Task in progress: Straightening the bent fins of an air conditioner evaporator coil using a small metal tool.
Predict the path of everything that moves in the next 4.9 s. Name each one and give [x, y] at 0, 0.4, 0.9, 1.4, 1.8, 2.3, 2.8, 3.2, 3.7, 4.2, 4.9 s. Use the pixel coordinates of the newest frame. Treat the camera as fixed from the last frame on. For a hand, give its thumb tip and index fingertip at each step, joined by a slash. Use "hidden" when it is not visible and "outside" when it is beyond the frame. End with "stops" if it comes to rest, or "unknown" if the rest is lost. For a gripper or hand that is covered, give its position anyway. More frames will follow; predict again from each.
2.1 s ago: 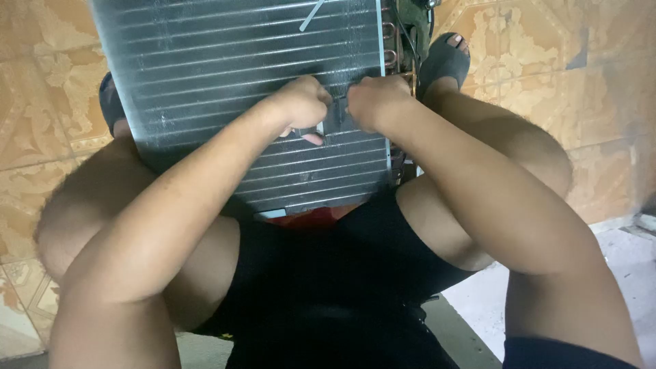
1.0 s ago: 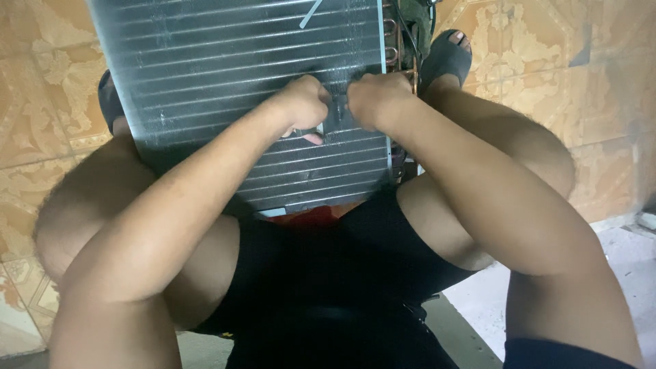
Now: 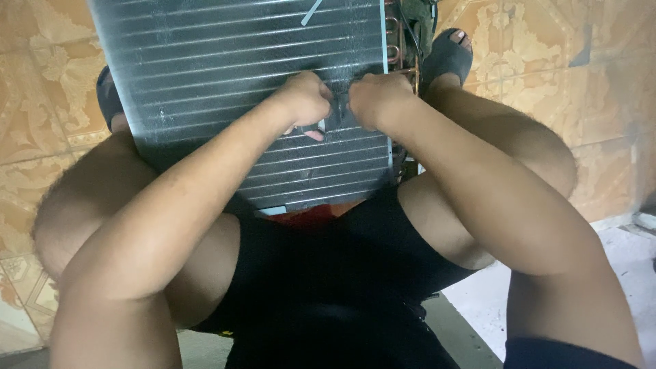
gray metal scraper with a white band: [324, 121] [325, 122] [324, 123] [323, 121] [327, 124] [325, 126] [328, 109] [319, 105] [320, 107] [320, 106] [317, 99]
thin gray metal blade: [346, 108] [346, 107] [344, 105] [343, 104] [343, 107] [363, 82] [352, 96] [345, 99] [341, 98] hidden hidden
left hand: [330, 119]/[337, 112] [335, 118]/[339, 108] [330, 113]/[334, 102] [332, 114]/[336, 104] [337, 124]/[343, 111] [326, 120]/[330, 98] [330, 110]/[330, 92] [324, 111]/[326, 88] [323, 113]/[326, 89] [324, 114]/[328, 88] [319, 104]/[332, 80]
right hand: [367, 103]/[370, 108] [366, 111]/[366, 114] [369, 116]/[368, 121] [371, 109]/[368, 118] [352, 108]/[353, 113] [369, 75]/[378, 87] [365, 97]/[368, 101] [355, 92]/[360, 104] [358, 93]/[361, 105] [356, 91]/[357, 101] [360, 100]/[357, 102]

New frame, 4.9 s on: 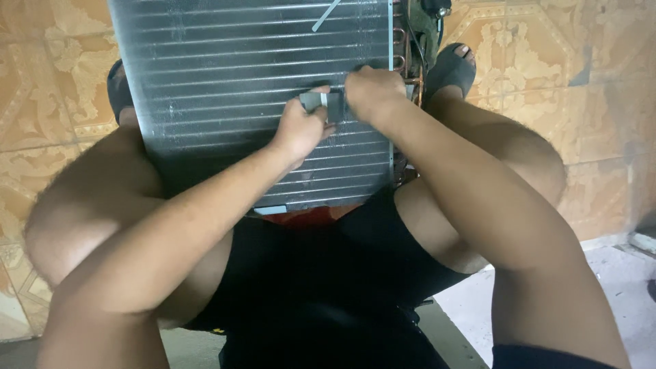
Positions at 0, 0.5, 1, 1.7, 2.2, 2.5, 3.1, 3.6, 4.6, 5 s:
gray metal scraper with a white band: [324, 104] [328, 110] [327, 106] [325, 94] [324, 92] [325, 92] [324, 87] [323, 83] [114, 117] [276, 82]
left hand: [326, 108]/[339, 86] [329, 113]/[343, 94] [329, 110]/[338, 89] [325, 99]/[337, 78] [323, 96]/[334, 74] [324, 95]/[334, 75] [324, 92]/[333, 71] [322, 88]/[331, 66] [116, 126]/[139, 130] [278, 117]/[303, 98]
right hand: [365, 106]/[362, 108] [366, 103]/[362, 110] [369, 104]/[368, 95] [367, 104]/[362, 95] [366, 98]/[364, 103] [364, 96]/[358, 94] [358, 89]/[358, 90] [369, 94]/[361, 93] [374, 102]/[372, 109] [369, 100]/[370, 106]

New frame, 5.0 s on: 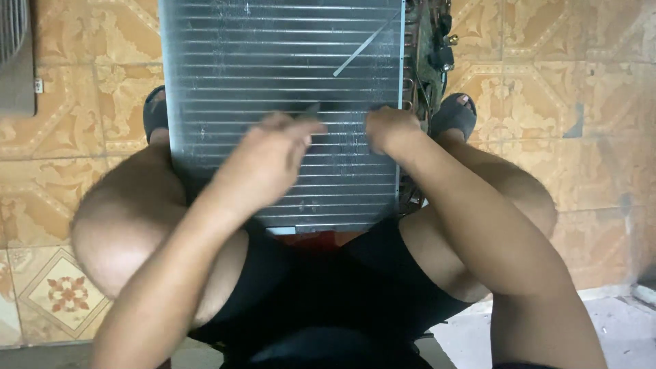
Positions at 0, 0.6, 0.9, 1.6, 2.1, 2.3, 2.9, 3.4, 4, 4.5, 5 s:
gray metal scraper with a white band: [309, 113] hidden hidden [326, 149] [337, 154] [335, 154] [331, 161] [335, 164] stops
thin gray metal blade: hidden hidden [363, 169] [366, 151] [361, 149] stops
left hand: [308, 141]/[329, 127] [307, 180]/[330, 177] [301, 181]/[321, 173] [326, 158]/[336, 150] [333, 157]/[340, 145] [332, 155]/[338, 143] [327, 159]/[330, 147] [334, 163]/[336, 153] stops
right hand: [380, 135]/[381, 140] [376, 170]/[377, 165] [379, 177]/[380, 168] [387, 155]/[391, 161] [382, 153]/[385, 160] [382, 152]/[385, 159] [379, 151]/[381, 154] [381, 159]/[383, 162] stops

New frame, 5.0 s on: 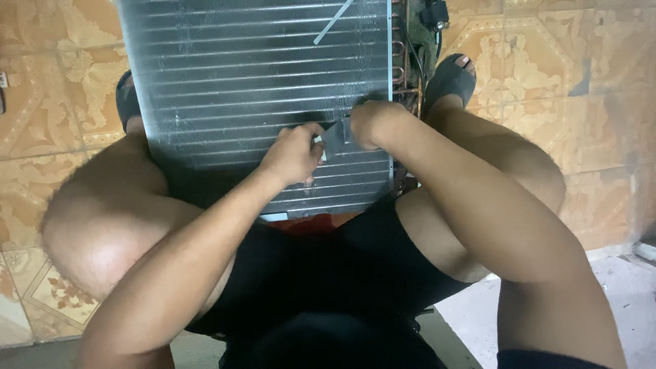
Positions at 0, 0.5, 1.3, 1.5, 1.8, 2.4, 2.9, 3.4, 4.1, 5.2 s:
left hand: [320, 148]/[321, 135] [320, 151]/[322, 141] [319, 141]/[325, 135] [319, 140]/[326, 132] [319, 146]/[323, 136] [320, 141]/[326, 131] [317, 140]/[319, 130] [319, 140]/[327, 132] [330, 138]/[333, 131] [332, 136]/[337, 129]
right hand: [370, 134]/[371, 138] [367, 136]/[369, 141] [367, 136]/[371, 141] [367, 137]/[370, 142] [367, 136]/[370, 141] [369, 135]/[370, 141] [368, 138]/[371, 143] [366, 139]/[369, 145] [362, 134]/[365, 142] [353, 138]/[360, 144]

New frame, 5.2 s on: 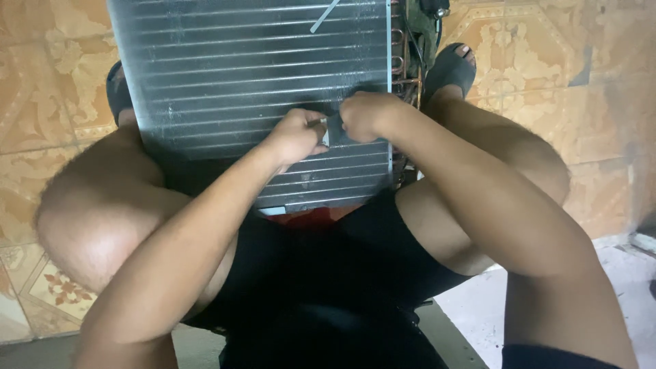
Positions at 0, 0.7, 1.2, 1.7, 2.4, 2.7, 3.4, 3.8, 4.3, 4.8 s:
left hand: [330, 127]/[335, 121] [330, 129]/[336, 124] [326, 123]/[331, 117] [324, 122]/[329, 113] [324, 119]/[326, 109] [323, 118]/[325, 106] [324, 120]/[325, 109] [323, 116]/[326, 106] [325, 123]/[325, 108] [316, 128]/[320, 113]
right hand: [351, 130]/[358, 136] [369, 113]/[371, 121] [365, 116]/[369, 125] [364, 115]/[367, 123] [364, 114]/[368, 123] [361, 118]/[365, 123] [374, 109]/[375, 117] [367, 110]/[369, 119] [365, 105]/[368, 110] [368, 108]/[368, 116]

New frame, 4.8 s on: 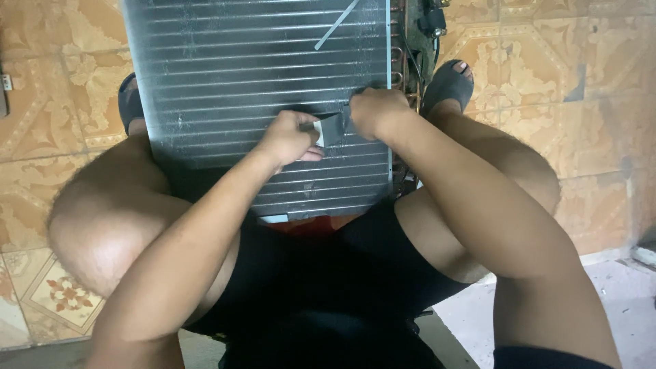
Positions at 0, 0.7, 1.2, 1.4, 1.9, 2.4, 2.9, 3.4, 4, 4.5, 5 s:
gray metal scraper with a white band: [320, 133] [319, 133] [319, 131] [318, 128] [319, 128] [319, 126] [319, 125] [318, 123] [317, 121] [317, 117] [319, 116]
left hand: [319, 137]/[323, 123] [318, 136]/[322, 125] [316, 132]/[321, 121] [317, 128]/[323, 115] [318, 130]/[322, 115] [318, 127]/[325, 112] [318, 125]/[325, 111] [317, 122]/[324, 110] [315, 119]/[323, 108] stops

